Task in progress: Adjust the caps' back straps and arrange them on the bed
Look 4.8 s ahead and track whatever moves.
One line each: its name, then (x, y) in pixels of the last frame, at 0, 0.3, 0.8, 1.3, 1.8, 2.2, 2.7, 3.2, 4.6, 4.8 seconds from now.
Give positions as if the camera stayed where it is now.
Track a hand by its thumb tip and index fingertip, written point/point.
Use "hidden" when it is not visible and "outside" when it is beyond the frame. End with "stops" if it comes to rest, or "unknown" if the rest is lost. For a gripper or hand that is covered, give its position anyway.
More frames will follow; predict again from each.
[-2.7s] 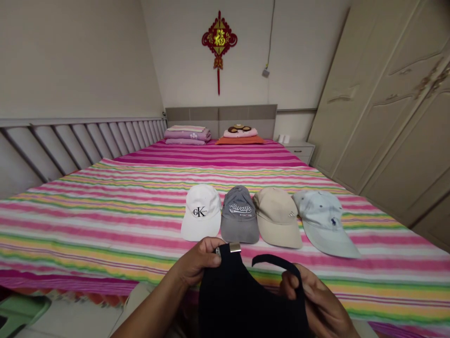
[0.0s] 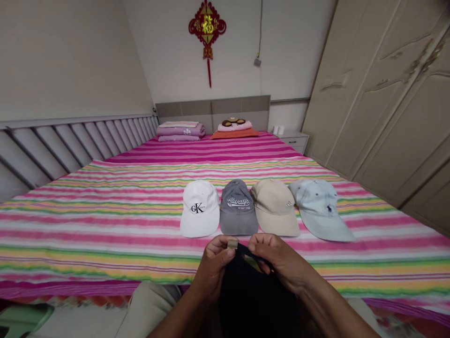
dark navy baseball cap: (256, 300) (256, 301) (254, 302) (255, 304) (254, 305) (253, 304) (254, 306) (255, 310) (265, 325) (263, 326)
left hand: (236, 251)/(234, 242) (236, 251)/(234, 243) (239, 255)/(237, 247) (242, 261)/(240, 250) (241, 264)/(240, 253) (237, 260)/(235, 250) (239, 262)/(237, 252) (243, 265)/(241, 253) (242, 252)/(253, 266) (244, 264)/(247, 266)
right hand: (247, 243)/(253, 255) (246, 243)/(252, 255) (246, 243)/(250, 255) (243, 247)/(250, 255) (244, 252)/(252, 249) (245, 252)/(248, 260) (246, 258)/(250, 250) (241, 255)/(252, 250) (258, 266)/(266, 280) (257, 266)/(266, 280)

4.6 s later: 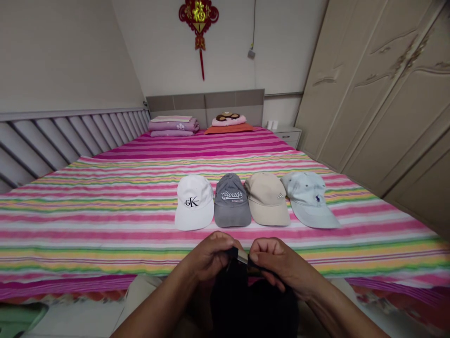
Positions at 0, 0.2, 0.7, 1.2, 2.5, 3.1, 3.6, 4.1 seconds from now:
dark navy baseball cap: (253, 304) (252, 305) (251, 307) (246, 294) (223, 250) (211, 244) (211, 245) (215, 248)
left hand: (233, 240)/(243, 253) (235, 252)/(238, 253) (239, 261)/(237, 246) (207, 229)/(222, 219) unknown
right hand: (247, 252)/(255, 265) (247, 252)/(255, 265) (246, 252)/(255, 265) (273, 247)/(271, 252) (267, 225)/(245, 232) (250, 209)/(233, 216) (245, 208)/(229, 212) (240, 211)/(230, 212)

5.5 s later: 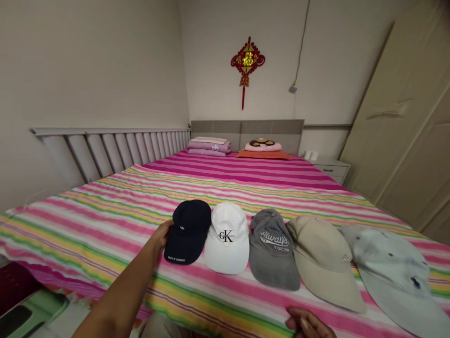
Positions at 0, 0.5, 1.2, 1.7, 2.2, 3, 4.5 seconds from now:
left hand: (180, 223)/(182, 221) (174, 213)/(176, 217) (214, 262)/(212, 266) (217, 262)/(213, 270) (216, 259)/(214, 271) (185, 257)/(186, 261) (190, 267)/(191, 275)

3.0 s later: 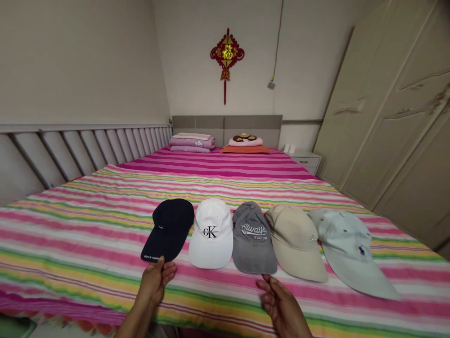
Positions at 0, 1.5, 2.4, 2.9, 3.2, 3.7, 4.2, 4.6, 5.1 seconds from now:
left hand: (166, 258)/(167, 262) (172, 266)/(173, 274) (193, 264)/(194, 266) (197, 260)/(195, 266) (197, 260)/(195, 268) (170, 265)/(168, 274) (174, 264)/(174, 276) (175, 272)/(174, 279) (193, 264)/(193, 267)
right hand: (267, 276)/(267, 276) (305, 272)/(307, 275) (350, 286)/(355, 285) (351, 290)/(356, 286) (318, 293)/(319, 295) (257, 266)/(259, 272) (260, 266)/(262, 273) (261, 282)/(264, 291) (228, 288)/(225, 270)

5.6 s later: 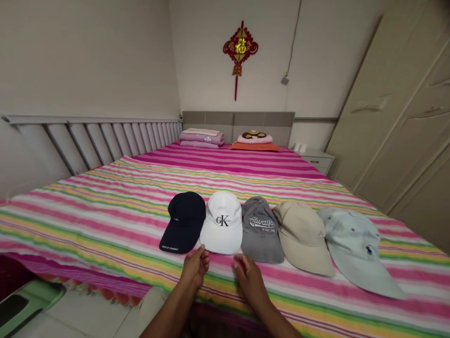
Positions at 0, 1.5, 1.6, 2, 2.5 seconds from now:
left hand: (205, 244)/(205, 251) (214, 280)/(210, 281) (226, 293)/(225, 296) unknown
right hand: (234, 263)/(232, 257) (228, 283)/(228, 289) (226, 303)/(229, 311) (241, 284)/(238, 282) (300, 292)/(301, 309)

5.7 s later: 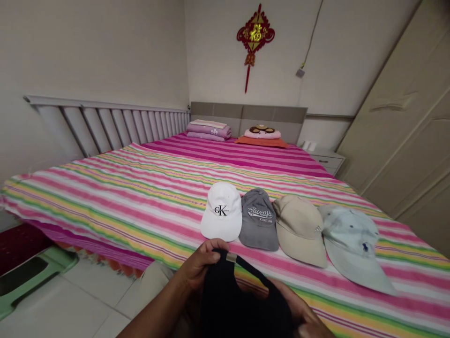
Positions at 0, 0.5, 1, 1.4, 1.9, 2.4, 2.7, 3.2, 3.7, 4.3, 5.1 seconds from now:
dark navy baseball cap: (243, 302) (246, 312) (248, 316) (240, 304) (208, 272) (178, 220) (166, 201) stops
white CK baseball cap: (222, 211) (222, 211) (222, 211) (222, 211) (222, 211) (222, 211) (224, 208) (242, 236) (246, 285) (248, 306) (182, 235)
left hand: (221, 258)/(227, 249) (237, 270)/(242, 263) (238, 272)/(236, 267) (229, 257)/(228, 264) (185, 249)/(188, 240) unknown

